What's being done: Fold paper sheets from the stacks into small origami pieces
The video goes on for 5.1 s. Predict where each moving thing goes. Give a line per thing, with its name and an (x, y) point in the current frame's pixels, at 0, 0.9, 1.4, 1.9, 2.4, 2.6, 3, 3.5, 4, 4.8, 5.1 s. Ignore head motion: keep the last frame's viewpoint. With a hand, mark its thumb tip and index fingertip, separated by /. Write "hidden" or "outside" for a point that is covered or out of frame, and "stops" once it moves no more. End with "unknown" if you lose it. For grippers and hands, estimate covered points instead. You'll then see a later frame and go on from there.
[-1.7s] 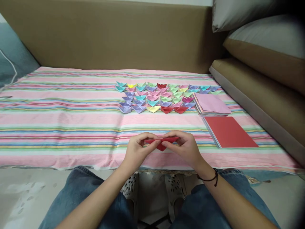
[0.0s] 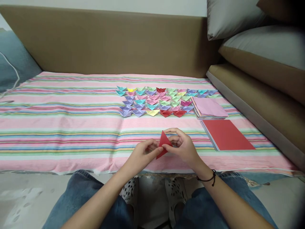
red folded origami paper: (163, 142) (158, 146) (163, 143) (163, 147) (163, 152) (162, 152) (160, 150) (161, 150) (162, 214) stops
left hand: (164, 148)/(161, 153) (164, 146)/(157, 150) (165, 149)/(160, 154) (162, 148)/(160, 151) (161, 150)/(161, 153) (161, 147)/(161, 151) (160, 146)/(158, 150) (162, 146)/(164, 141) (166, 145)/(168, 144) (162, 135)/(163, 135) (162, 135)/(163, 135)
right hand: (163, 145)/(165, 134) (163, 145)/(167, 132) (163, 144)/(169, 133) (161, 149)/(163, 140) (161, 148)/(161, 151) (162, 146)/(161, 148) (167, 138)/(164, 143) (167, 139)/(164, 136) (163, 138)/(162, 136) (166, 142)/(164, 143) (165, 142)/(164, 143)

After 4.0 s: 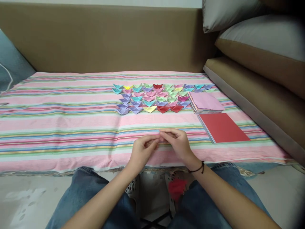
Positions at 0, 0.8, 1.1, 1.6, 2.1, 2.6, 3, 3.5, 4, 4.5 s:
left hand: (162, 140)/(164, 138) (158, 130)/(159, 130) (158, 130)/(159, 131) (159, 130)/(160, 131) (159, 131)/(160, 132) (159, 131)/(160, 132) (158, 131)/(160, 132) (157, 129)/(159, 131) (151, 125)/(151, 129) (148, 125)/(148, 128)
right hand: (160, 133)/(158, 131) (162, 137)/(161, 139) (162, 137)/(161, 138) (164, 136)/(162, 137) (163, 135)/(162, 136) (163, 135)/(162, 136) (163, 134)/(162, 136) (175, 122)/(173, 121) (196, 107)/(198, 103) (205, 102)/(201, 105)

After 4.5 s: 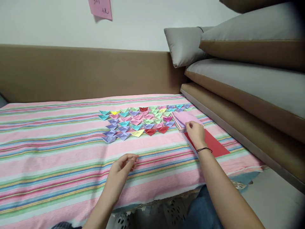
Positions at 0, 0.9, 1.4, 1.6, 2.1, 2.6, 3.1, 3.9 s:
pink paper sheet: (186, 119) (150, 172) (148, 166) (149, 167) (149, 166) (151, 172) (150, 174) (147, 163)
left hand: (137, 156)/(139, 158) (136, 179)/(143, 176) (137, 171)/(133, 165) (138, 172)/(132, 161) (137, 174)/(133, 160) (139, 170)/(133, 171) (139, 202)/(145, 179) (136, 170)/(133, 172)
right hand: (188, 123)/(186, 125) (174, 202)/(158, 171) (161, 165)/(168, 175) (161, 165)/(168, 170) (162, 172)/(163, 170) (163, 163)/(164, 156) (172, 197)/(157, 173) (162, 162)/(166, 168)

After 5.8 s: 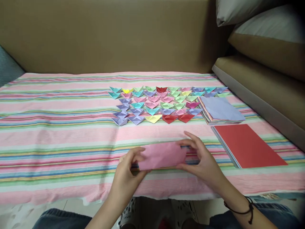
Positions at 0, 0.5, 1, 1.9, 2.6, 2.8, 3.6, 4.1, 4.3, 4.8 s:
left hand: (148, 166)/(142, 149) (145, 159)/(138, 148) (163, 177)/(168, 161) (172, 188)/(169, 158) (170, 182)/(171, 157) (171, 182)/(166, 156) (175, 189)/(175, 161) (175, 192)/(171, 162) (172, 195)/(168, 162) (168, 207)/(161, 167)
right hand: (176, 162)/(183, 136) (174, 152)/(179, 161) (173, 151)/(179, 159) (175, 150)/(182, 154) (176, 155)/(171, 155) (175, 160)/(168, 160) (191, 162)/(186, 164) (169, 155)/(157, 150) (170, 157)/(158, 151) (170, 158)/(156, 154)

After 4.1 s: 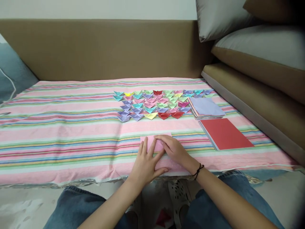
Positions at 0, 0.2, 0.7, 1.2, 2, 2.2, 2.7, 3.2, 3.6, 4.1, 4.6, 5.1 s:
left hand: (168, 169)/(165, 148) (166, 172)/(163, 148) (162, 181)/(157, 152) (157, 176)/(149, 154) (145, 153)/(142, 140) (144, 152)/(143, 139) (146, 147)/(141, 133) (161, 160)/(160, 145) (164, 174)/(162, 148) (161, 163)/(162, 156) (157, 153)/(156, 157) (157, 153)/(159, 148)
right hand: (163, 142)/(154, 138) (164, 144)/(154, 139) (164, 145)/(153, 142) (164, 145)/(153, 142) (164, 146)/(161, 128) (164, 146)/(159, 130) (164, 148)/(162, 128) (165, 149)/(160, 139) (170, 162)/(164, 151) (170, 157)/(164, 157) (168, 149)/(171, 153) (168, 147)/(171, 146)

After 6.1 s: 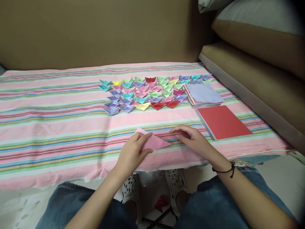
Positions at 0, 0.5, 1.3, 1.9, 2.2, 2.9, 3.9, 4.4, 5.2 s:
pink paper sheet: (153, 141) (151, 142) (151, 139) (155, 142) (156, 142) (149, 141) (164, 152) (165, 157) (163, 148)
left hand: (150, 148)/(153, 135) (156, 158)/(160, 153) (152, 144)/(149, 152) (153, 146)/(158, 139) (151, 148)/(157, 138) (148, 150)/(141, 122) (157, 161)/(162, 158) (159, 158)/(166, 154) (156, 154)/(158, 156)
right hand: (174, 136)/(170, 134) (168, 154)/(166, 145) (163, 141)/(169, 144) (159, 144)/(165, 138) (168, 141)/(171, 139) (158, 145)/(150, 132) (160, 136)/(157, 142) (174, 163)/(169, 157) (172, 151)/(176, 156)

